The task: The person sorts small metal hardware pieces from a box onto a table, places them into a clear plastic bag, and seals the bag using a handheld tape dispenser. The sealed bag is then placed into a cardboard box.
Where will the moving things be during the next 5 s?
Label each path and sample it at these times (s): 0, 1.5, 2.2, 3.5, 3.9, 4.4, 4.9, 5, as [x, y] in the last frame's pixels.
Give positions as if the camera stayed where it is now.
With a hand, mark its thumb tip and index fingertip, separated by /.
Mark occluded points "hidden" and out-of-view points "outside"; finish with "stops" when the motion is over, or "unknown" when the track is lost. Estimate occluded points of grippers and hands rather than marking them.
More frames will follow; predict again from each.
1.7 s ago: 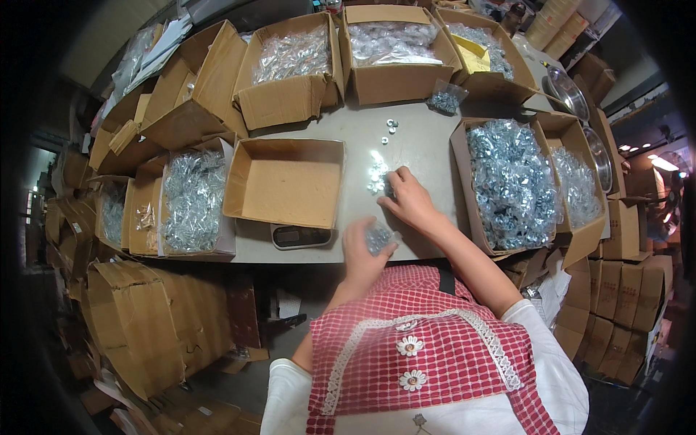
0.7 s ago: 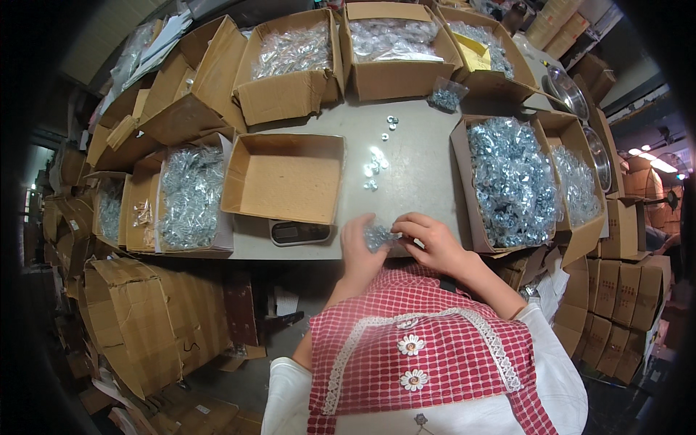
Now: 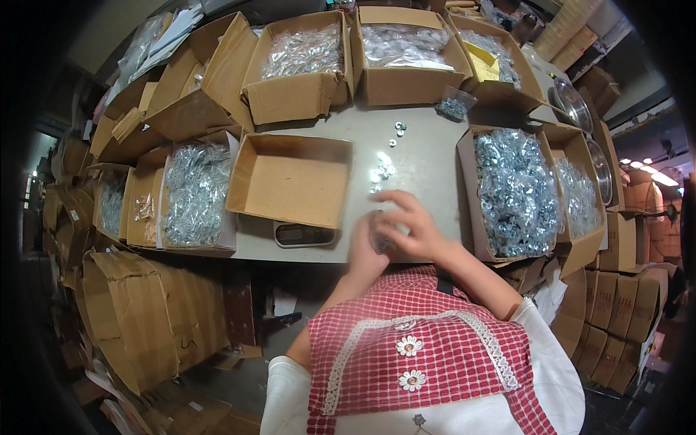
right hand: [386, 227]/[383, 218] [405, 240]/[397, 229] [397, 204]/[396, 190] [411, 246]/[390, 231] [389, 202]/[380, 184] [393, 203]/[393, 194] [408, 243]/[395, 232] [407, 243]/[394, 232]

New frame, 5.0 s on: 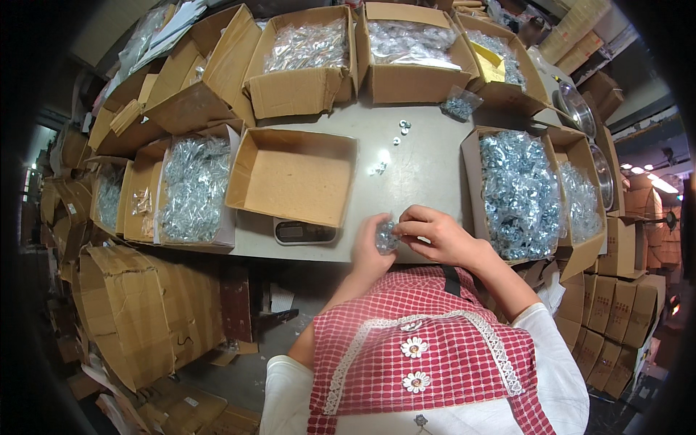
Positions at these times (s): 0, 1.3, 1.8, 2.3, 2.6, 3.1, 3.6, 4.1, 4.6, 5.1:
left hand: [393, 246]/[387, 218] [396, 247]/[388, 218] [396, 248]/[385, 216] [401, 239]/[390, 210] [401, 233]/[391, 209] [401, 233]/[391, 208] [404, 236]/[391, 208] [406, 235]/[390, 203] [402, 233]/[387, 203] [402, 232]/[384, 204]
right hand: [410, 243]/[397, 232] [422, 249]/[407, 239] [417, 248]/[399, 238] [415, 168]/[395, 153] [415, 139]/[403, 127] [413, 194]/[407, 183] [408, 232]/[390, 221] [410, 236]/[397, 220] [416, 243]/[407, 227] [416, 247]/[404, 240]

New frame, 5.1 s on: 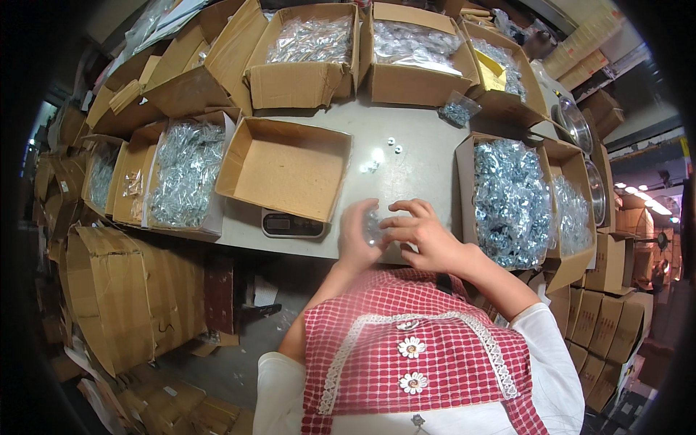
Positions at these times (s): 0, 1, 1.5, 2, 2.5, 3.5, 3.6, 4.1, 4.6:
bunch of small metal washers: [372, 166] [372, 166] [372, 166] [377, 167] [374, 173] [374, 173] [374, 173] [378, 173] [403, 214]
right hand: [403, 247]/[391, 240] [404, 236]/[393, 220] [397, 236]/[386, 218] [389, 172]/[378, 158] [401, 212]/[401, 202] [401, 232]/[396, 221] [400, 235]/[393, 222] [376, 182]/[383, 170] [405, 221]/[402, 212]

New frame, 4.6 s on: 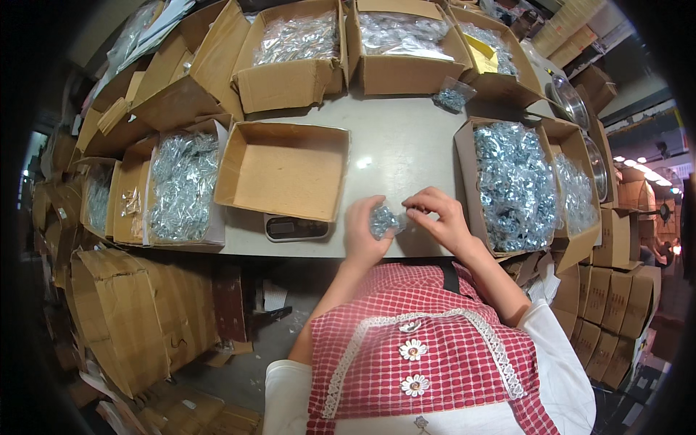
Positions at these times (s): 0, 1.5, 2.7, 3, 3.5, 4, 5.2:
small clear plastic bag of washers: [385, 220] [380, 221] [381, 222] [379, 222] [378, 221] [388, 220] [404, 205]
left hand: [391, 228]/[382, 200] [387, 228]/[379, 200] [385, 231]/[380, 204] [384, 230]/[379, 203] [388, 231]/[377, 200] [399, 229]/[394, 199] [415, 215]/[402, 177]
right hand: [410, 213]/[406, 203] [403, 240]/[399, 230] [405, 237]/[404, 225] [402, 239]/[402, 229] [394, 239]/[390, 230] [454, 152]/[455, 141] [441, 117]/[430, 99]

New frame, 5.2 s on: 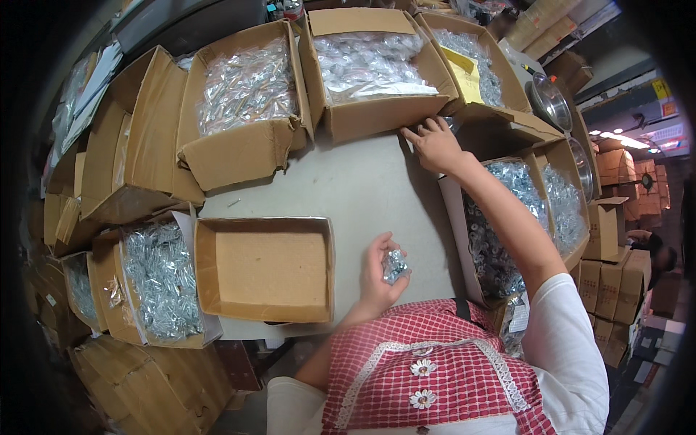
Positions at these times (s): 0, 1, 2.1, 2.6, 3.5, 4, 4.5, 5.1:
small clear plastic bag of washers: [394, 264] [396, 261] [534, 299] [528, 289] [546, 283] [535, 290] [552, 270] [541, 152]
left hand: [406, 271]/[388, 235] [404, 267]/[396, 237] [461, 238]/[447, 240] [453, 233]/[434, 232] [434, 229]/[420, 229] [517, 293]/[514, 249] [541, 274]/[544, 260] [544, 150]/[541, 147]
right hand: [420, 149]/[406, 129] [419, 277]/[405, 263] [539, 297]/[539, 299] [541, 285]/[537, 294] [543, 300]/[548, 302] [559, 287]/[559, 284] [569, 276]/[571, 270] [580, 118]/[578, 116]

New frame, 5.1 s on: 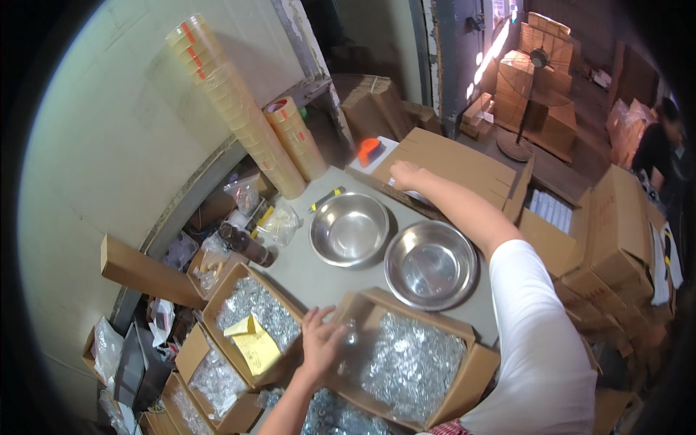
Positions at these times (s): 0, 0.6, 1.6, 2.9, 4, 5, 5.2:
small clear plastic bag of washers: [347, 335] [345, 340] [348, 338] outside outside outside outside
orange and blue tape dispenser: [371, 151] [369, 152] [364, 143] outside outside outside outside
left hand: [347, 331]/[345, 328] [343, 336]/[352, 343] [343, 330]/[350, 337] outside outside outside outside
right hand: [394, 182]/[393, 179] [382, 167]/[378, 160] [372, 154]/[368, 152] [455, 430]/[440, 408] outside outside outside

